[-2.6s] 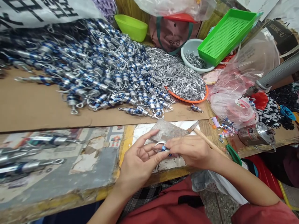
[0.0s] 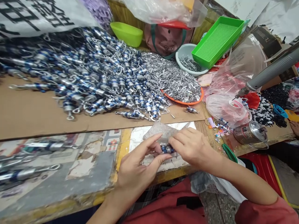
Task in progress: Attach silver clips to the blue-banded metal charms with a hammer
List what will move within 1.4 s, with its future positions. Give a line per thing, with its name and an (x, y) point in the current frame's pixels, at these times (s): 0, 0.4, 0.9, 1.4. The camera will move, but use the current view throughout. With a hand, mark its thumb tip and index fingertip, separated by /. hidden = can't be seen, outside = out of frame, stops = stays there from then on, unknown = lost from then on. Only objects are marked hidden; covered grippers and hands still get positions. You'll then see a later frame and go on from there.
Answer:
left hand: (166, 152)/(162, 134) (165, 152)/(171, 150) (164, 152)/(166, 153) unknown
right hand: (172, 144)/(173, 147) (174, 153)/(173, 155) (180, 159)/(173, 154) (272, 144)/(268, 142)

